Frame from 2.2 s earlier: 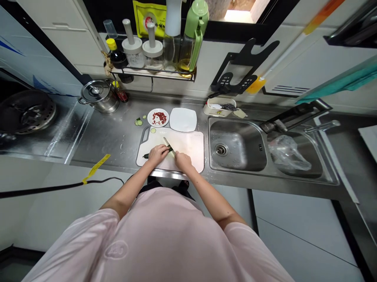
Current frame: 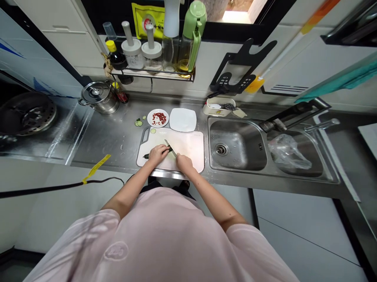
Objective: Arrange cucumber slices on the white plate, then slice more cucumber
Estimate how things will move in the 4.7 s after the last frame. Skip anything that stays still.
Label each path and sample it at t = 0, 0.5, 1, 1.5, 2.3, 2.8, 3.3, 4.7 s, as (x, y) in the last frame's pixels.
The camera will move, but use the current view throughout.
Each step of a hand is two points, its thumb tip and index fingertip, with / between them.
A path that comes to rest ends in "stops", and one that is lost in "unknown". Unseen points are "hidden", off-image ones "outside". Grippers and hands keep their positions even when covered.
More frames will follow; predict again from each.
kitchen knife with black handle: (174, 153) (171, 148) (173, 150) (171, 147) (176, 155) (179, 160) (182, 161) (178, 153)
right hand: (179, 159)/(178, 158) (177, 155)/(175, 154) (179, 158)/(177, 157) (177, 155)/(176, 154) (182, 163)/(180, 162) (185, 169)/(184, 167) (186, 168)/(186, 168) (181, 158)/(182, 158)

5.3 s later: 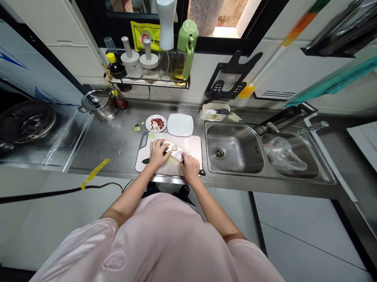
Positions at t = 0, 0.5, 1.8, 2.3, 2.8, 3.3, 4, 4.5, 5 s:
kitchen knife with black handle: (182, 158) (183, 159) (187, 158) (187, 157) (180, 155) (173, 154) (174, 157) (176, 160) (171, 153)
thin cucumber slice: (175, 147) (173, 148) (154, 136) stops
left hand: (171, 151)/(170, 145) (173, 151)/(173, 146) (150, 138)/(152, 136) (152, 140)/(153, 138) (161, 151)/(162, 150) (166, 154)/(168, 153) stops
right hand: (182, 162)/(183, 154) (184, 162)/(183, 154) (190, 167)/(191, 159) (190, 166)/(191, 158) (182, 159)/(182, 161) (177, 161)/(178, 162) (178, 163)/(178, 164) (180, 166)/(180, 167) (175, 159)/(175, 160)

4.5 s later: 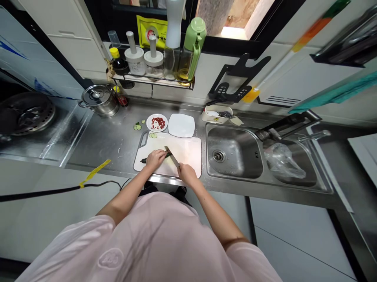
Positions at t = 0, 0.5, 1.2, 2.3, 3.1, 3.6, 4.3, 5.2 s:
kitchen knife with black handle: (176, 161) (170, 153) (173, 157) (170, 154) (167, 150) (173, 160) (168, 152) (170, 155)
right hand: (179, 168)/(179, 168) (174, 160)/(174, 161) (176, 164)/(177, 165) (174, 161)/(174, 162) (171, 157)/(171, 157) (178, 167)/(177, 168) (173, 159)/(172, 160) (175, 162)/(174, 163)

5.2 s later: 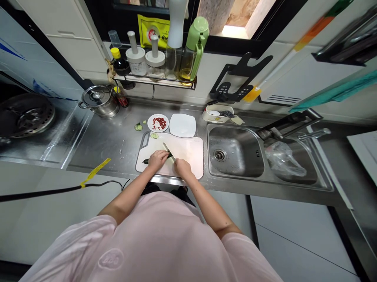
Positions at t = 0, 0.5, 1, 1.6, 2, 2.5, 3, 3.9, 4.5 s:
kitchen knife with black handle: (172, 155) (173, 156) (171, 155) (176, 163) (170, 153) (175, 160) (171, 153) (176, 163) (178, 164)
right hand: (177, 163)/(176, 163) (177, 163)/(177, 163) (177, 162)/(176, 163) (182, 172)/(181, 172) (176, 161)/(175, 162) (180, 169)/(179, 169) (176, 162)/(175, 162) (182, 172)/(181, 171) (183, 173)/(183, 173)

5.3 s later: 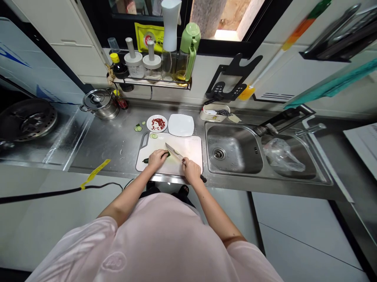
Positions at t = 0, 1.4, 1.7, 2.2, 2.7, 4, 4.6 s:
kitchen knife with black handle: (181, 157) (186, 161) (188, 160) (193, 160) (192, 160) (190, 158) (185, 157)
thin cucumber slice: hidden (177, 152) (177, 151) (159, 139) stops
left hand: (167, 154)/(168, 153) (175, 153)/(176, 150) (175, 151)/(176, 150) (156, 139)/(154, 138) (154, 137)/(154, 135) (158, 140)/(158, 138) (160, 150)/(160, 149)
right hand: (184, 163)/(184, 161) (186, 166)/(187, 158) (188, 165)/(189, 158) (195, 166)/(196, 160) (194, 167)/(195, 160) (193, 165)/(193, 159) (188, 163)/(189, 158)

